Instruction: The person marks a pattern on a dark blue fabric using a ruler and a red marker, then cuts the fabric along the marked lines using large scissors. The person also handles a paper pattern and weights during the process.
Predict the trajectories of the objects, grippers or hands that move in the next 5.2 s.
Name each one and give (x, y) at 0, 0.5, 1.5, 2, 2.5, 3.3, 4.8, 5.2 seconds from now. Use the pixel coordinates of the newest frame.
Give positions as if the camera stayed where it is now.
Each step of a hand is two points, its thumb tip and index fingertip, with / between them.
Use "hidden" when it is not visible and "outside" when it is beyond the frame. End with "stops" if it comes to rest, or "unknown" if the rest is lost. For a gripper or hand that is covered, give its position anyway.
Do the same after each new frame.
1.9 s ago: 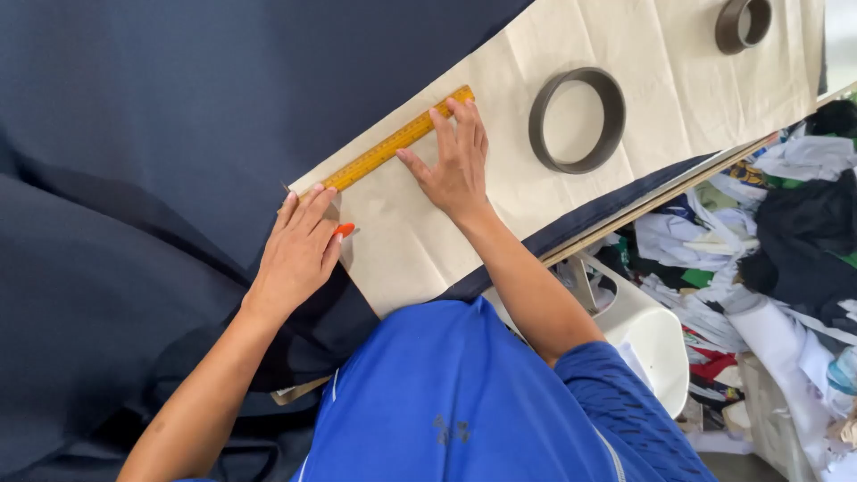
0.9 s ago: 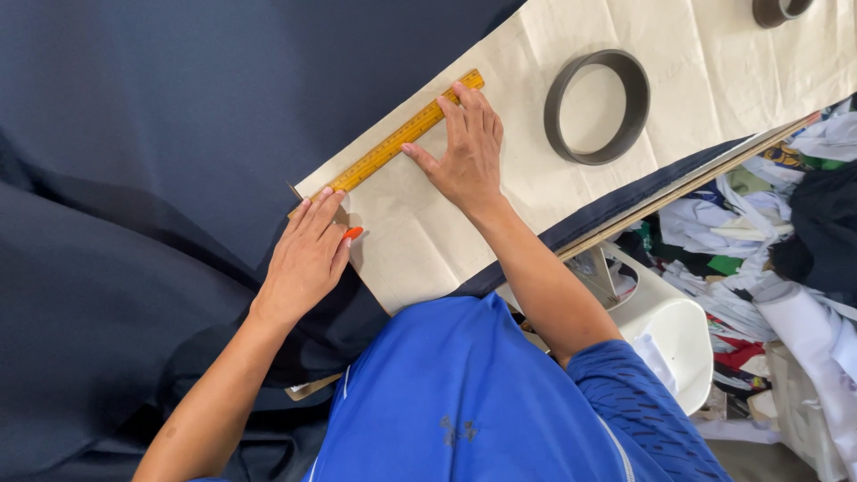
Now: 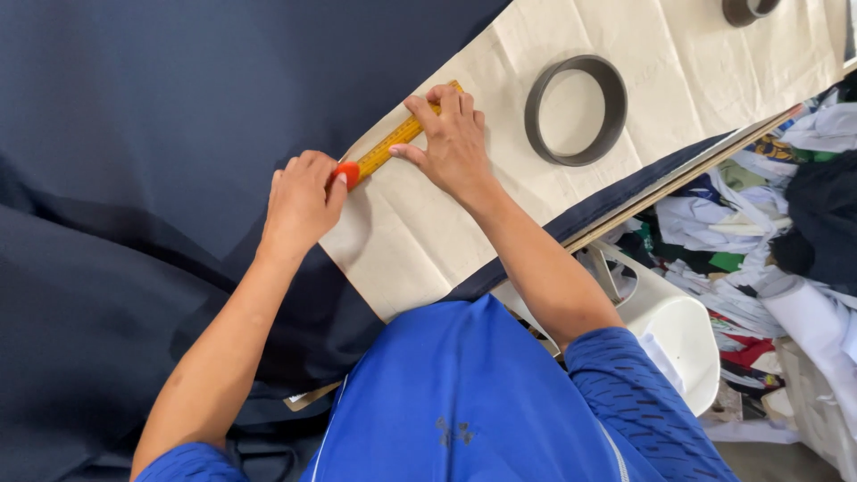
yellow ruler: (386, 150) (386, 147) (385, 153) (378, 157) (513, 36) (547, 38) (515, 44) (515, 45)
round red marking chalk: (345, 174) (346, 158) (390, 116) (321, 234) (352, 260) (430, 100) (453, 62) (473, 38)
left hand: (339, 177)/(334, 184) (338, 162)/(336, 164) (382, 112)/(362, 129) (322, 241)/(313, 232) (351, 266)/(347, 260) (425, 101)/(417, 114) (442, 66)/(434, 79) (466, 40)/(458, 51)
right hand: (391, 152)/(410, 108) (389, 154)/(410, 110) (392, 150)/(421, 117) (396, 159)/(393, 137) (510, 47)/outside (543, 44)/(539, 37) (489, 67)/(532, 19) (493, 70)/(532, 22)

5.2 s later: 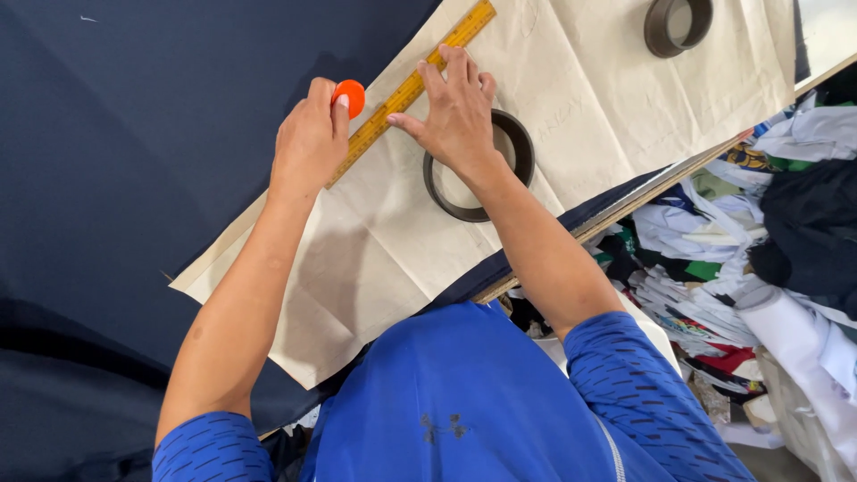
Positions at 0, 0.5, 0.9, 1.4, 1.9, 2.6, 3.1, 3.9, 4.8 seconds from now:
yellow ruler: (407, 94) (406, 94) (407, 94) (407, 94) (413, 88) (444, 53) (460, 37) (481, 17) outside
round red marking chalk: (348, 98) (356, 89) (361, 97) (337, 136) (431, 28) (414, 38) outside outside hidden
left hand: (339, 100)/(334, 111) (347, 87)/(344, 101) (351, 98)/(350, 109) (323, 137)/(307, 153) (419, 31)/(403, 43) (402, 44)/(383, 59) outside/(432, 2) outside/(436, 3) unknown
right hand: (387, 121)/(423, 69) (398, 113)/(422, 69) (398, 114)/(416, 33) (401, 115)/(422, 69) (405, 116)/(432, 60) (453, 51)/(487, 7) (457, 53)/(484, 12) (492, 10)/outside outside

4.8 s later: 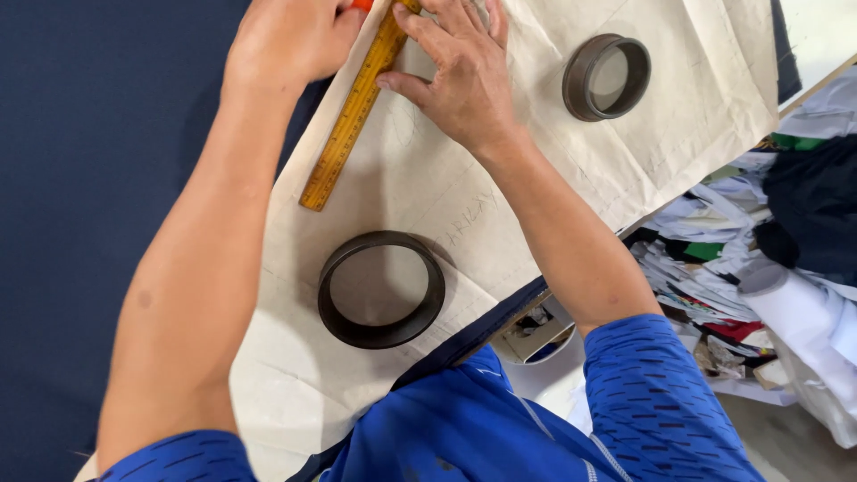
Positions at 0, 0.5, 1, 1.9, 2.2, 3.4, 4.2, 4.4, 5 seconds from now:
yellow ruler: (363, 94) (364, 87) (371, 81) (497, 149) (561, 252) (470, 202) (650, 205) (664, 183) (668, 150)
round red marking chalk: hidden hidden hidden (261, 412) (247, 421) (239, 424) (379, 389) (570, 330) (748, 189)
right hand: (378, 76)/(401, 22) (382, 74)/(407, 25) (394, 64)/(406, 15) (492, 231)/(511, 207) (546, 275)/(540, 272) (473, 242)/(489, 187) (623, 232)/(622, 207) (621, 277)/(637, 241) (734, 160)/(713, 159)

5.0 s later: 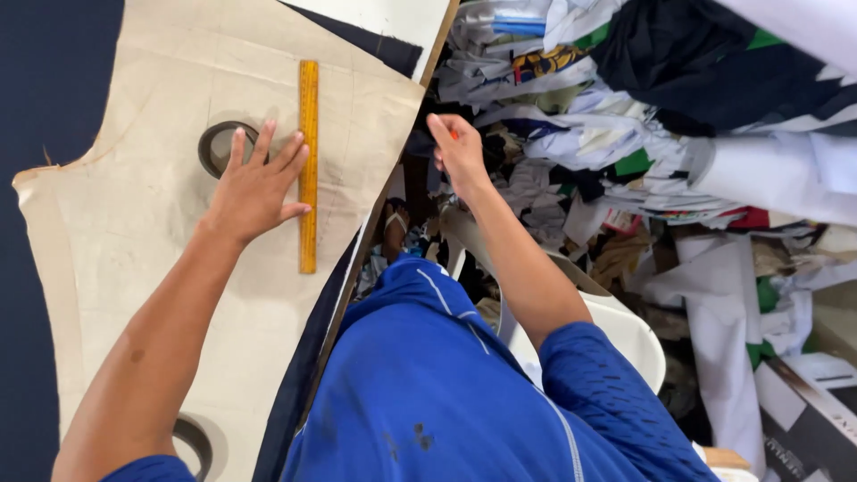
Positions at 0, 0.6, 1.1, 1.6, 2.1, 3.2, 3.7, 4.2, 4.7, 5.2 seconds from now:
yellow ruler: (308, 166) (333, 114) (337, 104) (334, 100) (337, 96) (336, 104) (323, 155) (330, 151) (327, 157) (306, 205)
round red marking chalk: (453, 135) (436, 111) hidden hidden hidden hidden hidden hidden hidden hidden
left hand: (313, 208)/(306, 148) (338, 167)/(330, 105) (341, 155)/(338, 87) (341, 151)/(338, 84) (342, 144)/(340, 76) (344, 143)/(342, 78) (324, 193)/(332, 122) (332, 192)/(338, 120) (331, 196)/(339, 125) (314, 238)/(320, 171)
right hand: (432, 118)/(428, 124) (416, 105)/(409, 97) (393, 81)/(392, 97) (377, 83)/(381, 55) (365, 80)/(363, 76) (359, 109)/(357, 111) (364, 112)/(359, 111) (361, 103)/(353, 102) (358, 155)/(356, 151) (365, 161)/(365, 162)

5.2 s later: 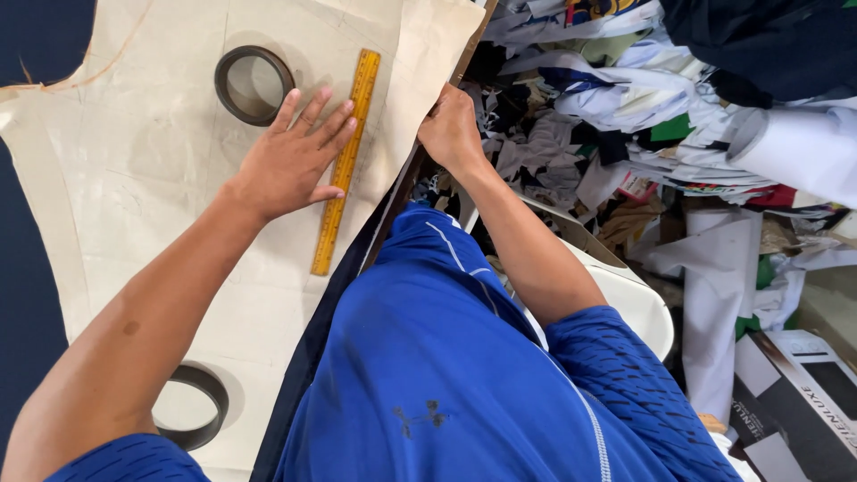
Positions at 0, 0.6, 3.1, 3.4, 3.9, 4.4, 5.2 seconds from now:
yellow ruler: (344, 162) (355, 160) hidden (300, 276) (299, 280) (292, 293) (290, 300)
round red marking chalk: hidden hidden (348, 251) (349, 254) (331, 275) (330, 297) (315, 316)
right hand: (409, 113)/(410, 114) (401, 112)/(399, 96) (345, 243)/(348, 253) (340, 247)/(341, 254) (330, 265)/(333, 275) (329, 300)/(327, 289) (312, 315)/(310, 311)

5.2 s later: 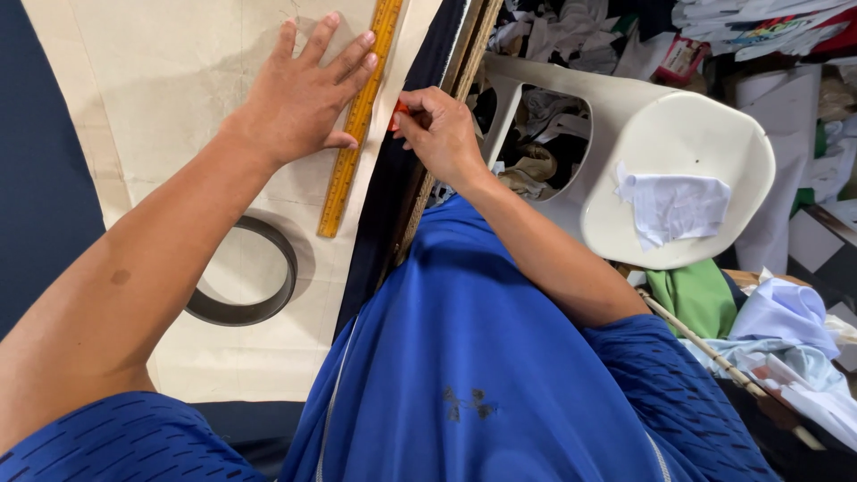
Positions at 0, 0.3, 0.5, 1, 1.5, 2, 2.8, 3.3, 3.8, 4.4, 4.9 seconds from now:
yellow ruler: (359, 114) (358, 114) (350, 145) (332, 223) (326, 227) (326, 219) (325, 228) (326, 232) (322, 255) (319, 282) (317, 298)
round red marking chalk: (399, 116) (383, 149) (385, 150) (389, 160) (378, 154) (374, 171) (369, 210) (361, 226) (356, 265) (351, 283) (341, 323)
left hand: (358, 146)/(376, 55) (359, 146)/(375, 56) (351, 181)/(367, 99) (321, 243)/(335, 175) (322, 249)/(336, 179) (325, 247)/(339, 172) (326, 247)/(340, 175) (328, 248)/(340, 174) (325, 283)/(335, 211) (315, 314)/(326, 256) (314, 329)/(323, 270)
right hand: (395, 114)/(392, 109) (386, 148)/(383, 149) (387, 150)/(383, 150) (388, 153)/(385, 159) (384, 141)/(387, 145) (371, 168)/(374, 173) (371, 213)/(370, 207) (362, 223)/(358, 220) (354, 263)/(352, 260) (345, 282)/(345, 281) (340, 323)/(338, 322)

